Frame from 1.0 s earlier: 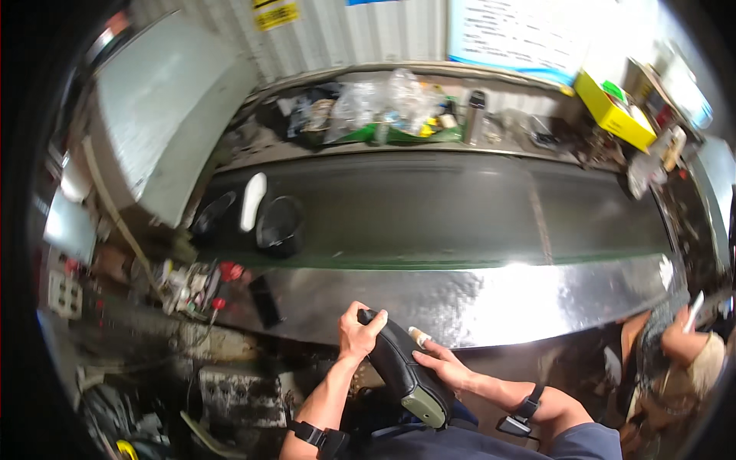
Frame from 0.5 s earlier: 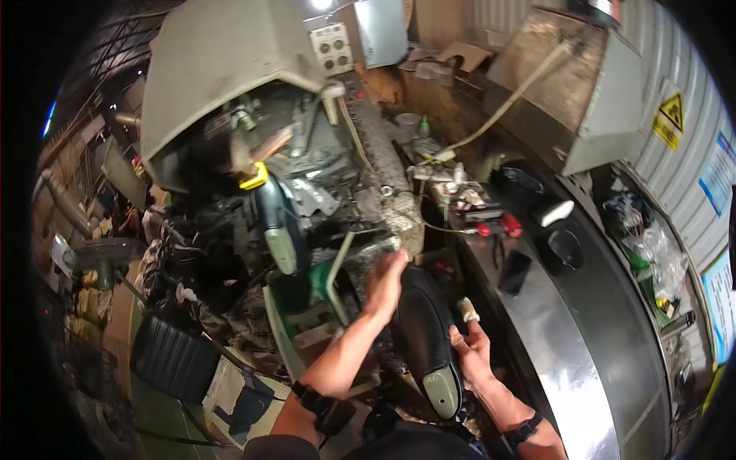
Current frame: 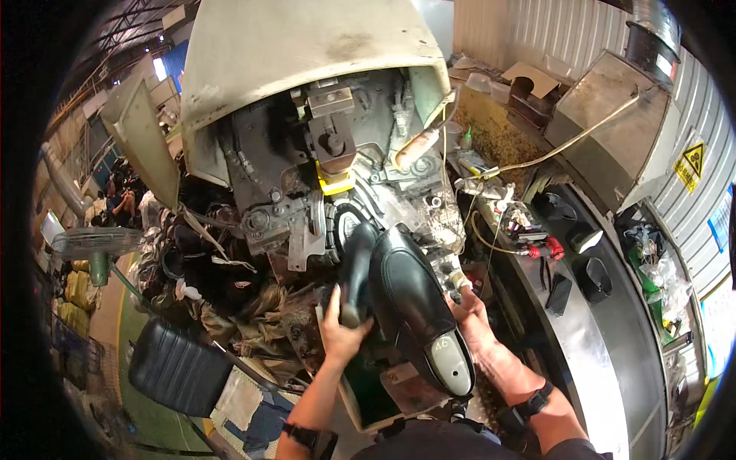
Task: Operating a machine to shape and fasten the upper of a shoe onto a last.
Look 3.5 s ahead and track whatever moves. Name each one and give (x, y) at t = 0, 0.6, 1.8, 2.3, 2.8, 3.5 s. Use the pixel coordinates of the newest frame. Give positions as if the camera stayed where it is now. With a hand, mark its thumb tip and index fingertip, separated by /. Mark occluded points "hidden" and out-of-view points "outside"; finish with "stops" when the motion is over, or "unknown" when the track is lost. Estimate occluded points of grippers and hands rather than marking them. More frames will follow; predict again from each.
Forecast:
black leather shoe on green last: (419, 308) (372, 265) (371, 277) (366, 268) (366, 268) hidden
left hand: (371, 317)/(339, 286) (343, 274)/(349, 282) (336, 281)/(350, 280) (362, 371)/(354, 368) (359, 359)/(353, 340) (415, 298)/(411, 288)
right hand: (443, 298)/(445, 283) (388, 255)/(403, 244) (389, 256)/(400, 245) (414, 276)/(415, 272) (458, 308)/(458, 299) (457, 441)/(470, 401)

